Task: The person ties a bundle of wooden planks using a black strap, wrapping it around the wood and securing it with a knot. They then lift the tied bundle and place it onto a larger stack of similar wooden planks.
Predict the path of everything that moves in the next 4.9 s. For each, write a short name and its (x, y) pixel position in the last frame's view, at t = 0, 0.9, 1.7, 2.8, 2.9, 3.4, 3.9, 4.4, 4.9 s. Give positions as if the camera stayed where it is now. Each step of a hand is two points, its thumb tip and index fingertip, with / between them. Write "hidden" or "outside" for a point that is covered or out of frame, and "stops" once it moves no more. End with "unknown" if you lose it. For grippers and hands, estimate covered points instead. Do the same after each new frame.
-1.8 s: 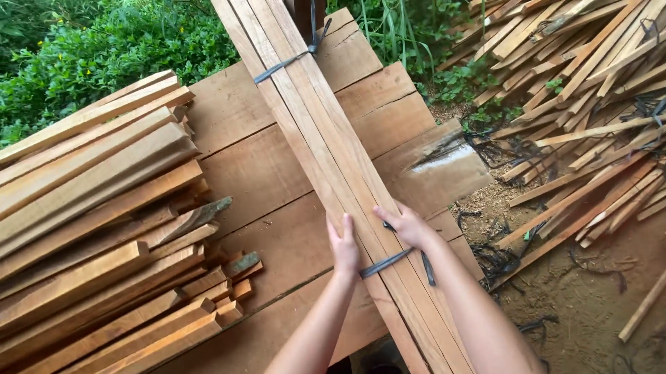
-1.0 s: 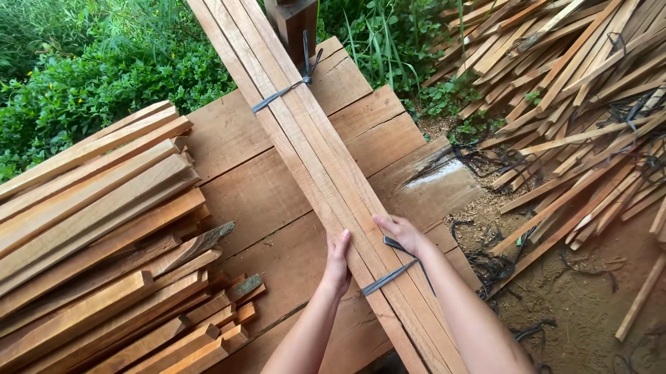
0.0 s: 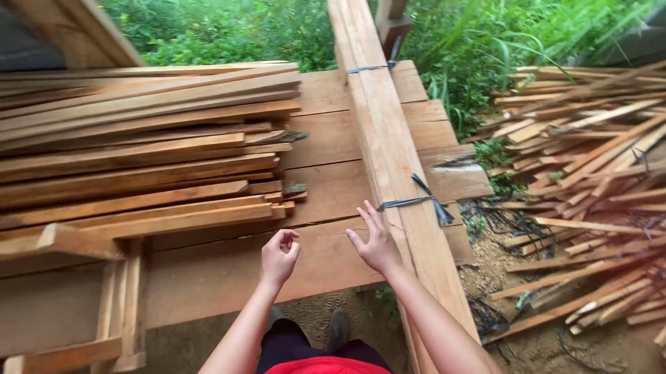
pale yellow wooden slat: (109, 231) (109, 231) (109, 231) (11, 228) outside (26, 318) (66, 298) (58, 300) (49, 307)
left hand: (294, 242)/(294, 237) (106, 274)/(80, 236) outside outside outside outside outside (1, 318)/(3, 302) outside
right hand: (348, 232)/(360, 207) (123, 253)/(138, 222) outside outside outside (11, 326)/(14, 305) (55, 304)/(55, 288) (36, 309)/(54, 290) (34, 313)/(49, 296)

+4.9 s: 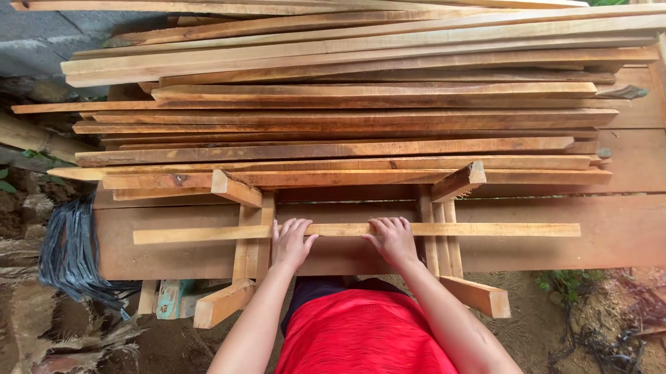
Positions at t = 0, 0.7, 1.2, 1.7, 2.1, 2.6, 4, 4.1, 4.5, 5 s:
pale yellow wooden slat: (354, 230) (352, 220) (352, 217) (352, 215) (352, 215) (352, 215) (352, 215) (354, 216) (353, 220) (363, 257)
orange-brown wooden slat with dark knot: (354, 178) (354, 178) (354, 178) (354, 178) (349, 180) (359, 173) (358, 234) stops
left hand: (316, 237)/(309, 222) (326, 227)/(319, 211) (324, 227)/(318, 207) (314, 198)/(304, 176) (303, 194)/(299, 174) (284, 192)/(277, 171) (305, 248)/(300, 231) (312, 247)/(306, 230) (318, 244)/(297, 206) (318, 269)/(308, 251)
right hand: (365, 235)/(373, 221) (363, 226)/(380, 209) (363, 224)/(381, 209) (372, 194)/(378, 181) (381, 189)/(381, 171) (398, 187)/(403, 163) (371, 233)/(379, 221) (361, 224)/(370, 209) (350, 226)/(353, 217) (356, 259)/(358, 251)

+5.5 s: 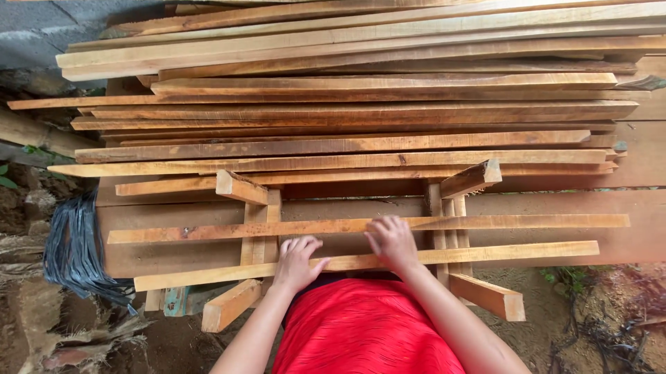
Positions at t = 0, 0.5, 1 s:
orange-brown wooden slat with dark knot: (366, 224) (369, 244) (364, 241)
left hand: (329, 264)/(320, 250) (329, 239)/(319, 239) (319, 184)/(303, 154)
right hand: (363, 236)/(368, 227) (373, 237)/(381, 236) (372, 181)/(382, 146)

